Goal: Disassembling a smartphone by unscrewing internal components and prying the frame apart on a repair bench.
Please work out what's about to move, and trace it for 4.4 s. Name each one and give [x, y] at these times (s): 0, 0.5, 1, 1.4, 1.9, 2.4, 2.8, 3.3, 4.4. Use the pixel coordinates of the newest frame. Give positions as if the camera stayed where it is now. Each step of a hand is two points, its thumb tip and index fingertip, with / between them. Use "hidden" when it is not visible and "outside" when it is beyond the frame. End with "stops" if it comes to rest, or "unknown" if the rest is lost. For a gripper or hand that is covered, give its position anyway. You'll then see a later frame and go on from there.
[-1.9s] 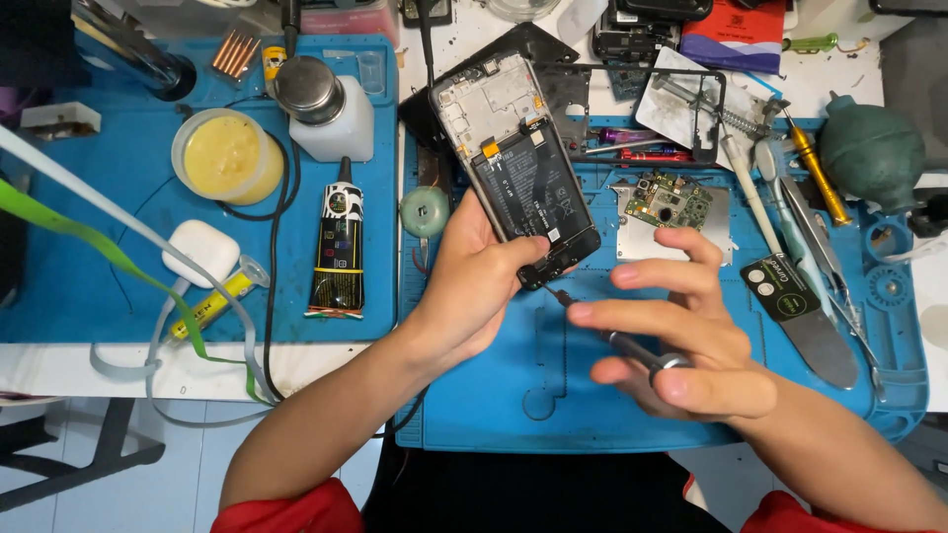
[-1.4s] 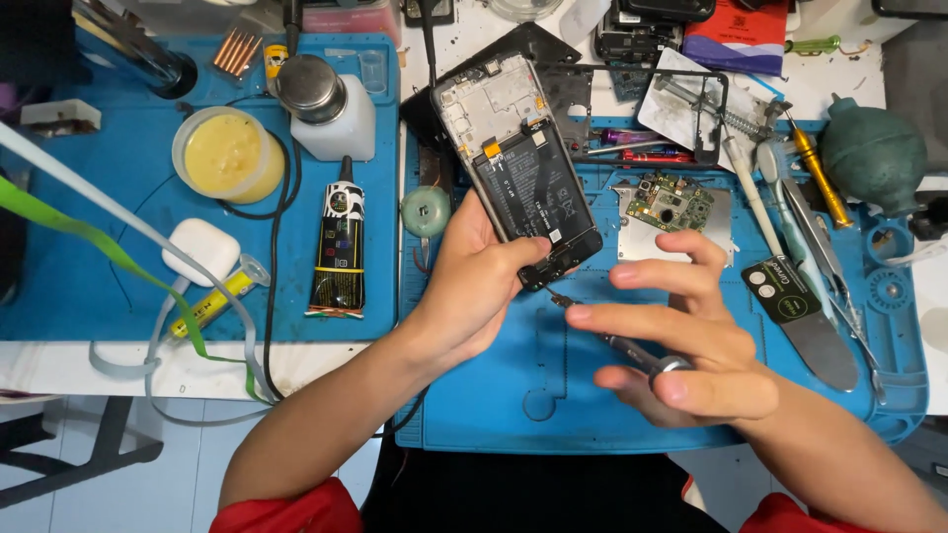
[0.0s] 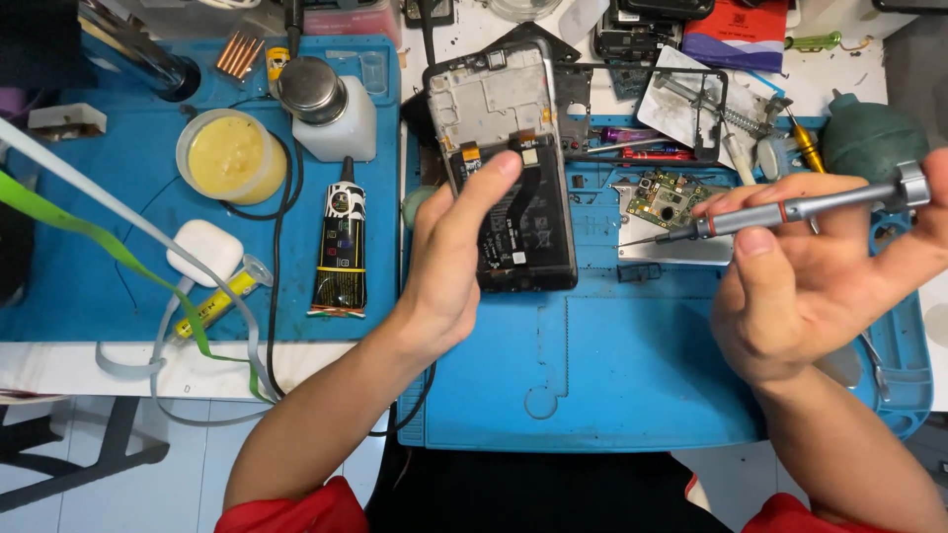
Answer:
opened smartphone with cracked screen: [504, 167] [515, 240] [530, 245] [539, 243] [538, 240] [540, 239] [539, 237] [539, 237] [430, 159]
silver precision screwdriver: [785, 212] [724, 203] [714, 199] [730, 197] [731, 196] [730, 198] [727, 200] [726, 200] [550, 271]
black plastic speaker module: [530, 278] hidden hidden hidden hidden hidden hidden hidden [479, 300]
left hand: [510, 168]/[534, 150] [498, 156]/[584, 273] [520, 163]/[578, 277] [528, 168]/[585, 260] [528, 165]/[576, 254] [530, 167]/[578, 222] [528, 167]/[579, 231] [528, 166]/[576, 226] [397, 119]/[463, 120]
right hand: [741, 238]/[923, 191] [702, 220]/[831, 146] [698, 216]/[820, 140] [714, 209]/[845, 136] [712, 212]/[844, 138] [709, 216]/[840, 140] [710, 217]/[840, 143] [708, 220]/[840, 145] [571, 273]/[519, 239]

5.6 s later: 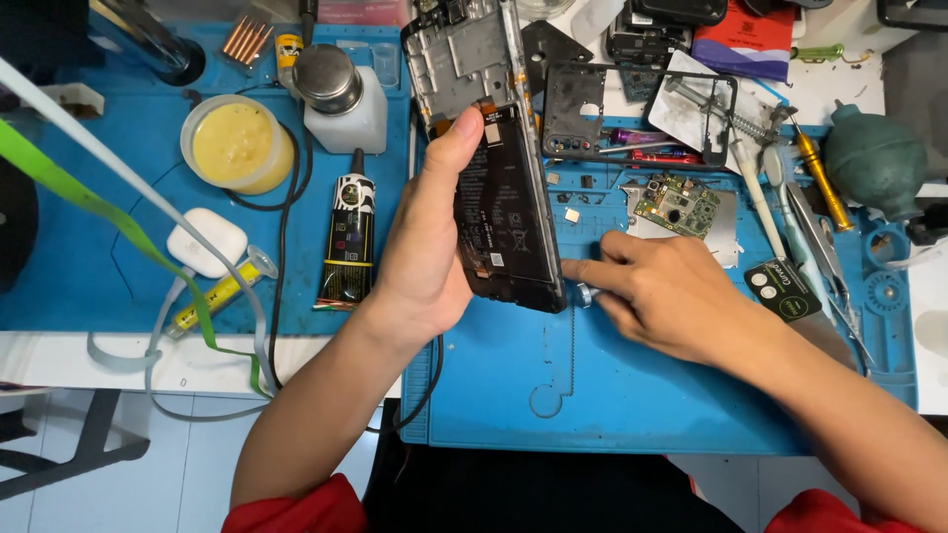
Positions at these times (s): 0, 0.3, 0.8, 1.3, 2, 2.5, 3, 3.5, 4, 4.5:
opened smartphone with cracked screen: [486, 154] [486, 155] [495, 138] [510, 136] [522, 143] [507, 143] [524, 154] [524, 151] [533, 150] [545, 138]
silver precision screwdriver: [588, 293] [587, 283] [678, 232] [612, 274] [685, 270] [672, 175] [677, 166] [627, 277] [598, 278] [597, 264]
black plastic speaker module: [518, 293] [521, 294] [533, 277] [566, 243] [656, 208] [666, 209] [645, 186] stops
small green circuit board with flex cable: hidden hidden hidden hidden [555, 259] [535, 265] [541, 274] [553, 269] [554, 268] [563, 265]
left hand: [468, 119]/[522, 130] [470, 119]/[518, 129] [516, 150]/[533, 119] [551, 186]/[550, 136] [559, 191]/[562, 150] [538, 179]/[537, 143] [557, 193]/[553, 161] [563, 197]/[561, 153] [567, 207]/[569, 165] [578, 219]/[582, 173]
right hand: [609, 296]/[566, 268] [607, 281]/[561, 258] [656, 214]/[623, 209] [572, 289]/[579, 239] [656, 222]/[649, 209] [647, 178]/[646, 140] [654, 163]/[662, 152] [589, 279]/[589, 252] [594, 260]/[586, 254] [603, 245]/[604, 239]

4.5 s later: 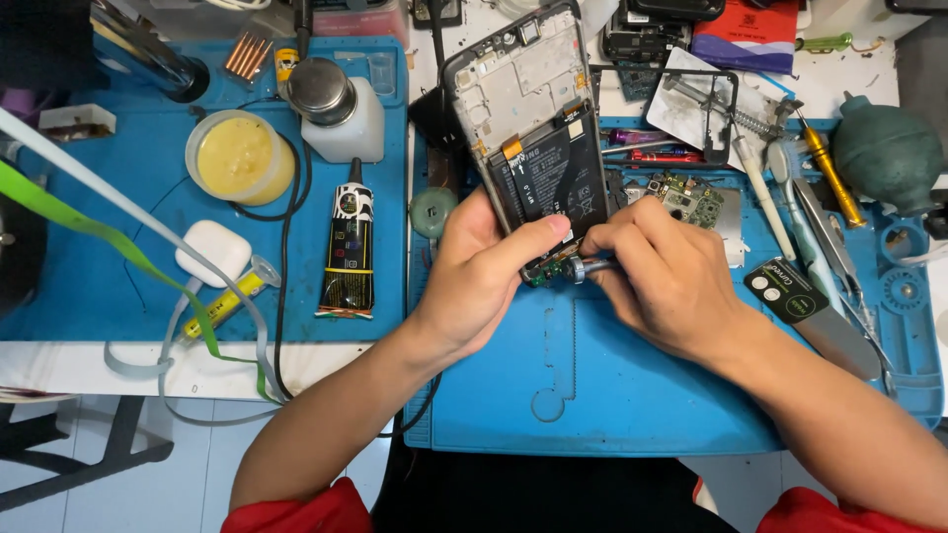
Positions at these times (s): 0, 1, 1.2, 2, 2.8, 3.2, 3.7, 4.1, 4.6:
opened smartphone with cracked screen: [530, 145] [528, 161] [527, 161] [518, 156] [535, 165] [418, 121] [436, 129] [451, 137] [473, 139]
silver precision screwdriver: [591, 268] [595, 269] [595, 268] [617, 255] [695, 226] [850, 199] [689, 180] [719, 172] [675, 192]
small green circuit board with flex cable: [552, 271] [553, 273] [552, 273] [554, 268] [631, 215] [714, 186] [632, 170] [654, 194] [643, 225]
left hand: [565, 225]/[569, 179] [556, 212]/[561, 173] [556, 212]/[561, 172] [541, 200]/[553, 158] [544, 200]/[568, 169] [416, 153]/[447, 96] [416, 144]/[435, 109] [407, 131]/[483, 114] [425, 133]/[513, 125]
right hand: [597, 248]/[597, 242] [601, 269]/[597, 253] [602, 269]/[598, 252] [581, 278]/[594, 239] [657, 219]/[654, 211] [736, 182]/[766, 176] [677, 177]/[669, 159] [691, 174]/[689, 174] [662, 201]/[654, 190]

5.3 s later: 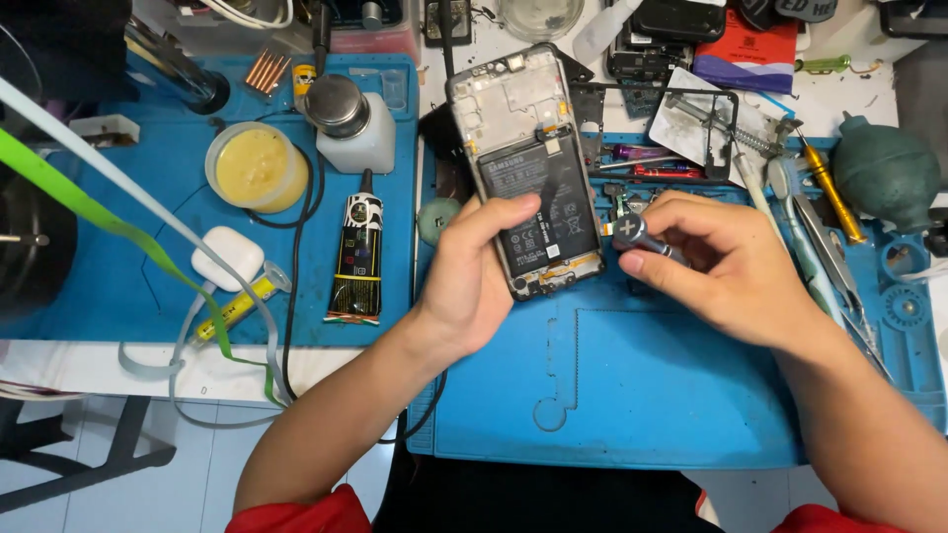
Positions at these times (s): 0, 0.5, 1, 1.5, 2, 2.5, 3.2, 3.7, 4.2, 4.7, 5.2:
opened smartphone with cracked screen: [526, 172] [577, 198] [573, 192] [604, 224] [600, 220] [589, 209] [555, 182] [550, 179] [548, 175] [550, 163] [546, 157]
silver precision screwdriver: [649, 241] [605, 252] [618, 284] [671, 239] [680, 282] [698, 233] [671, 350] [815, 193] [728, 266] [745, 260] [718, 328]
left hand: [534, 202]/[557, 168] [573, 245]/[605, 204] [570, 244]/[599, 201] [599, 292]/[618, 238] [607, 311]/[613, 230] [614, 316]/[612, 231] [589, 268]/[583, 201] [566, 259]/[568, 200] [582, 256]/[593, 185] [606, 293]/[609, 187] [591, 280]/[597, 177]
right hand: [625, 263]/[629, 256] [580, 300]/[597, 204] [612, 276]/[606, 229] [643, 219]/[655, 181] [625, 249]/[639, 195] [651, 211]/[659, 197] [628, 379]/[609, 350] [807, 215]/[782, 154] [717, 291]/[723, 269] [724, 286]/[740, 265] [692, 364]/[692, 359]

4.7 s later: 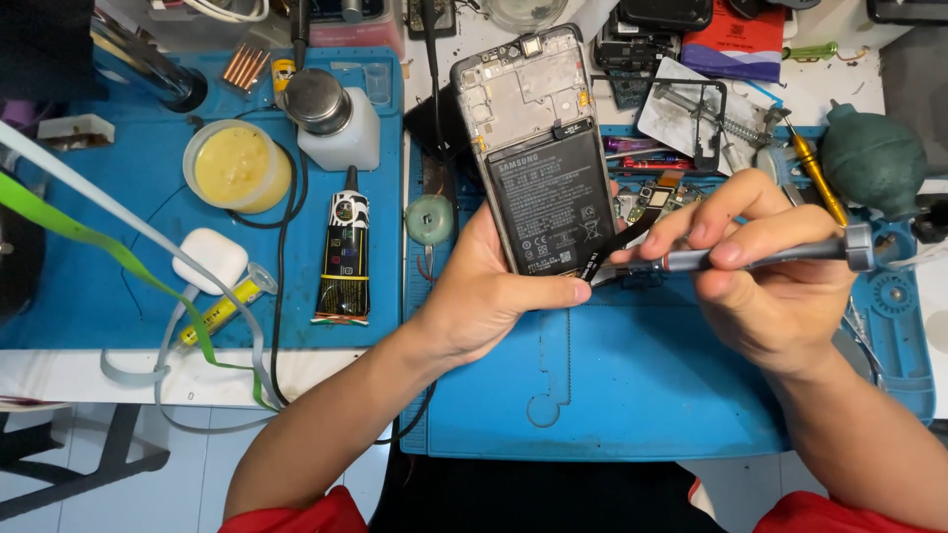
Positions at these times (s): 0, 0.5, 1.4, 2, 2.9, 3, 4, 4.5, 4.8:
opened smartphone with cracked screen: [536, 160] [532, 153] [527, 151] [546, 178] [529, 211] [528, 210] [518, 151] [525, 169] [525, 212]
silver precision screwdriver: [733, 256] [707, 326] [715, 310] [771, 223] [739, 235] [734, 232] [706, 224] [701, 223] [705, 197]
left hand: [594, 291]/[596, 183] [579, 278]/[584, 173] [578, 276]/[578, 171] [555, 251]/[584, 173] [584, 279]/[582, 192] [582, 279]/[578, 196] [570, 227]/[501, 194] [562, 223]/[514, 141] [567, 247]/[566, 200]
right hand: [713, 283]/[729, 261] [682, 362]/[681, 358] [661, 319]/[651, 299] [738, 239]/[731, 219] [699, 255]/[697, 236] [690, 254]/[689, 239] [616, 276]/[686, 256] [623, 280]/[685, 257] [651, 233]/[686, 241]

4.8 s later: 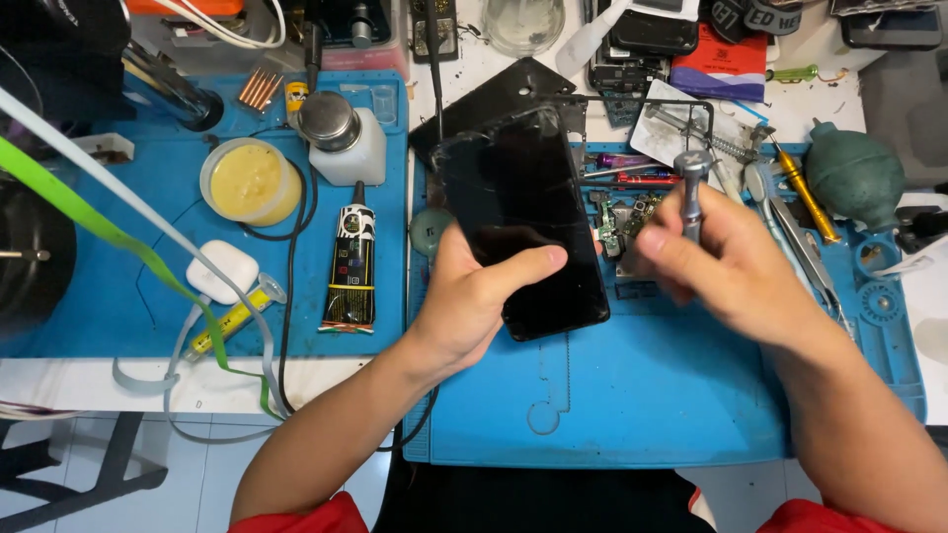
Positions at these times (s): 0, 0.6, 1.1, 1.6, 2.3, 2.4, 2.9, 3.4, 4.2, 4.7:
opened smartphone with cracked screen: [524, 222] [577, 267] [554, 245] [501, 210] [505, 205] [503, 202] [494, 199] [498, 199] [500, 211] [500, 203]
silver precision screwdriver: [692, 207] [727, 155] [726, 175] [725, 196] stops
left hand: [564, 254]/[563, 211] [594, 284]/[602, 245] [566, 249]/[575, 223] [523, 220]/[532, 186] [567, 246]/[500, 161] [569, 247]/[486, 160] [573, 253]/[467, 167] [572, 257]/[485, 174] [585, 281]/[501, 181] [561, 254]/[547, 181]
right hand: [643, 241]/[676, 249] [750, 180]/[745, 167] [671, 210]/[683, 207] [551, 328]/[558, 293] [581, 287]/[602, 275] [582, 280]/[598, 274] [604, 269]/[606, 281] [612, 265]/[616, 287] [611, 276]/[611, 285] [609, 280]/[608, 297]

